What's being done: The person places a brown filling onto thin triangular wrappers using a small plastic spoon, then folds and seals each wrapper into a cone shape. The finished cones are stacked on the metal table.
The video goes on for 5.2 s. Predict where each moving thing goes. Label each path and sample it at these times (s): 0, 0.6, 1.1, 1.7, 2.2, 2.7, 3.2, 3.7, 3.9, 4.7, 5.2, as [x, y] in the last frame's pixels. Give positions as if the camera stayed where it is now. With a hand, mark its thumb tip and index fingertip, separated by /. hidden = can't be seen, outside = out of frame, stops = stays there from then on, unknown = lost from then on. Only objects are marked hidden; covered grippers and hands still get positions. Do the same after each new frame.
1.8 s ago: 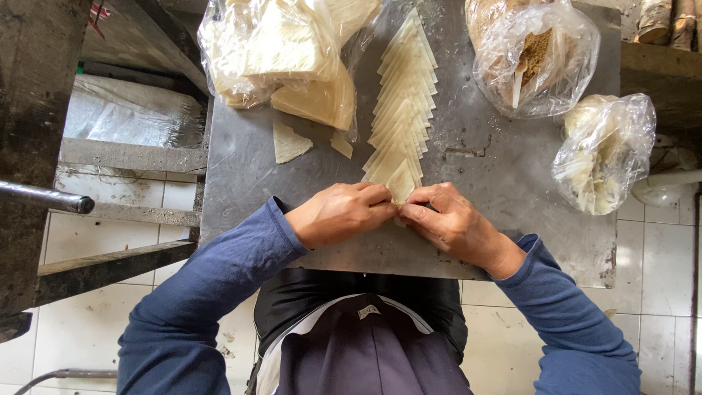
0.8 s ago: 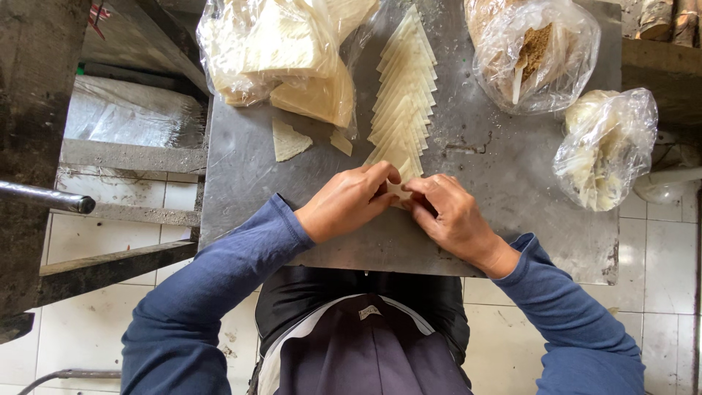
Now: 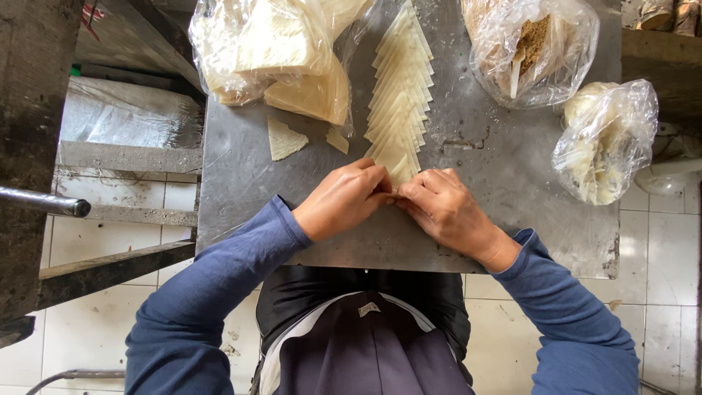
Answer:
thin pale triangular wrapper: [396, 190] [397, 183] [395, 177] [398, 169] [397, 162] [400, 148] [427, 131] [642, 269] hidden hidden hidden
thin pale triangular wrapper: hidden hidden hidden hidden [399, 180] [399, 180] [399, 180] [399, 180] [399, 180] [399, 180] [384, 171]
left hand: [387, 200]/[383, 188] [387, 188]/[384, 177] [387, 182]/[382, 170] [388, 177]/[388, 167] [386, 175]/[389, 149] [386, 178]/[391, 145] [386, 181]/[390, 147] [382, 185]/[381, 166] [387, 177]/[381, 168] [369, 209]/[378, 185] [367, 202]/[370, 190]
right hand: [401, 206]/[402, 192] [405, 199]/[405, 186] [406, 192]/[404, 178] [411, 181]/[407, 166] [410, 179]/[405, 152] [411, 164]/[409, 145] [440, 134]/[438, 124] [640, 276]/[656, 280] [542, 262]/[548, 262] outside [375, 228]/[373, 206]

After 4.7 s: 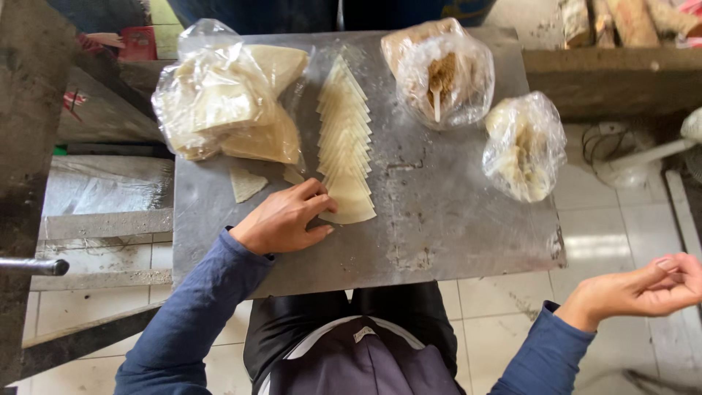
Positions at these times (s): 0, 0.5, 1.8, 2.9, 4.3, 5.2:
thin pale triangular wrapper: [349, 202] [338, 197] [339, 197] [351, 186] [349, 209] [347, 210]
left hand: [327, 231]/[332, 210] [324, 226]/[325, 214] [327, 227]/[328, 214] [326, 206]/[322, 197] [328, 213]/[323, 191] [328, 213]/[322, 197]
right hand: [668, 267]/[668, 262] [333, 247]/[327, 227] [351, 220]/[344, 211] [357, 179]/[356, 169] [382, 167]/[384, 165] [451, 105]/[452, 99]

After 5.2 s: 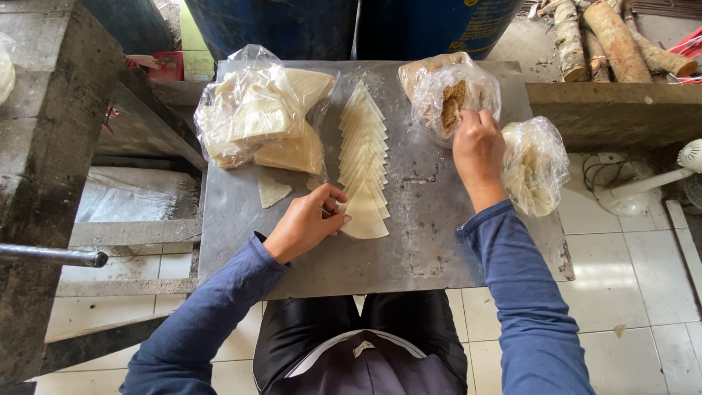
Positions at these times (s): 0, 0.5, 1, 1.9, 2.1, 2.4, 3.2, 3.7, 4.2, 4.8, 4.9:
small white plastic spoon: [460, 116] [458, 113] [428, 148] [365, 217] [363, 218] [415, 166] [445, 123] stops
left hand: [347, 219]/[341, 204] [345, 219]/[341, 203] [341, 220]/[336, 203] [339, 222]/[336, 204] [339, 221]/[336, 205] [340, 220]/[336, 205] [347, 226]/[343, 211] [349, 228]/[349, 212] [348, 232]/[351, 222] [340, 238]/[355, 221] [343, 236]/[352, 224]
right hand: [461, 121]/[462, 115] [467, 118]/[466, 115] [445, 159]/[441, 151] [391, 226]/[375, 217] [388, 225]/[375, 216] [432, 178]/[432, 168] [391, 240]/[381, 226] [385, 233]/[375, 225] [372, 232]/[365, 220] [369, 243]/[365, 226] [369, 246]/[365, 225]

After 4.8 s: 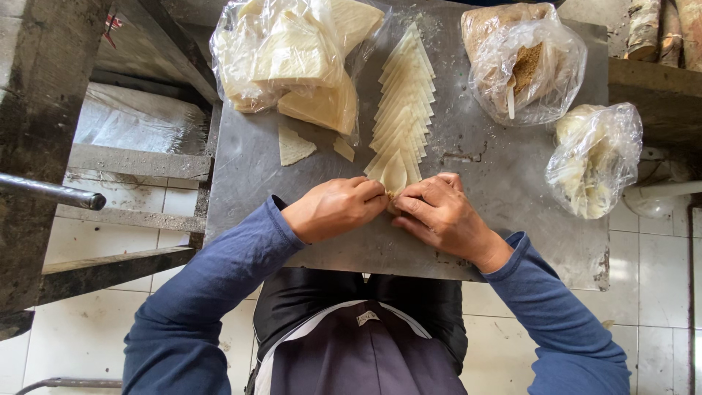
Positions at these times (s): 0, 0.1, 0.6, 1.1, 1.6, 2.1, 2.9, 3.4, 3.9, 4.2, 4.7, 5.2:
thin pale triangular wrapper: [394, 191] [393, 190] [393, 187] [394, 183] [394, 183] [393, 182] [389, 181] [388, 174] [390, 169] [392, 164] [392, 161] [396, 156]
left hand: [366, 212]/[385, 196] [369, 212]/[381, 200] [376, 203]/[387, 189] [382, 188]/[385, 174] [379, 200]/[383, 190] [381, 189]/[382, 183] [377, 183]/[378, 176] [378, 173]/[374, 166] [374, 175]/[378, 168] [371, 178]/[381, 165] [379, 179]/[384, 147] [379, 183]/[384, 152]
right hand: [397, 224]/[397, 205] [396, 227]/[397, 204] [402, 201]/[401, 192] [405, 191]/[403, 180] [403, 194]/[399, 184] [397, 192]/[397, 182] [397, 192]/[395, 177] [398, 185]/[398, 170] [399, 179]/[401, 167] [403, 177]/[399, 157] [398, 176]/[400, 149] [399, 167]/[403, 148]

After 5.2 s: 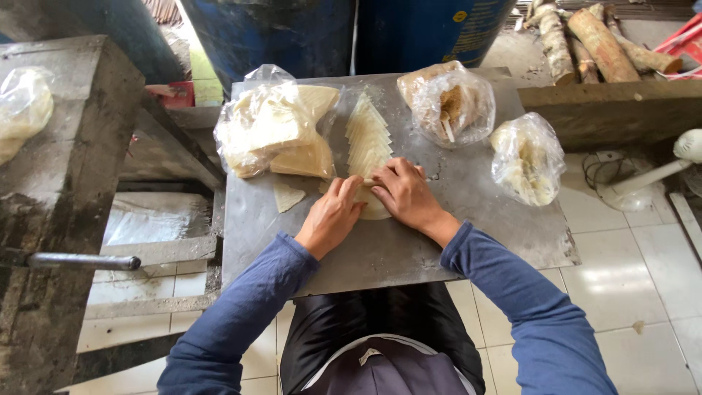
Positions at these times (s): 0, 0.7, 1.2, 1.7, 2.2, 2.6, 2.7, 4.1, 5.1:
small white plastic spoon: [448, 127] [448, 127] [448, 127] [448, 127] [448, 127] [448, 127] [448, 127] [448, 127] [463, 115]
thin pale triangular wrapper: [370, 181] [615, 244] hidden hidden hidden hidden hidden hidden hidden
left hand: [361, 206]/[359, 179] [355, 207]/[351, 193] [354, 203]/[351, 197] [352, 203]/[353, 194] [349, 202]/[347, 197] [351, 206]/[349, 200] [351, 206]/[349, 199] [359, 211]/[353, 193] [359, 214]/[354, 201]
right hand: [374, 190]/[374, 174] [611, 253]/[618, 255] [561, 246]/[558, 248] [642, 237]/[649, 236] [377, 239]/[371, 222] [378, 225]/[373, 215] [383, 222]/[372, 214] [378, 222]/[368, 213] [466, 124]/[465, 117]

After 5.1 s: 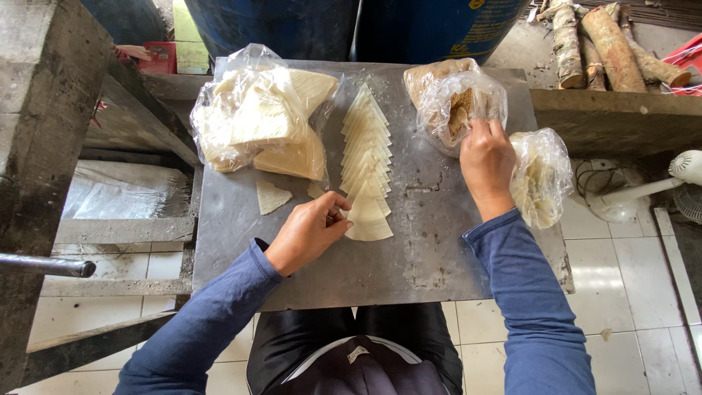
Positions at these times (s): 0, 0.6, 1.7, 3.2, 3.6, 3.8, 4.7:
small white plastic spoon: [469, 123] [463, 125] [368, 222] [455, 135] stops
left hand: [349, 225]/[345, 209] [347, 225]/[343, 209] [343, 228]/[338, 211] [347, 231]/[346, 215] [352, 233]/[349, 219] [351, 237]/[353, 222] [349, 244]/[358, 228]
right hand: [472, 132]/[471, 123] [473, 130]/[470, 127] [390, 228]/[381, 219] [395, 239]/[385, 226] [386, 235]/[376, 226] [378, 235]/[370, 225] [373, 249]/[365, 228]

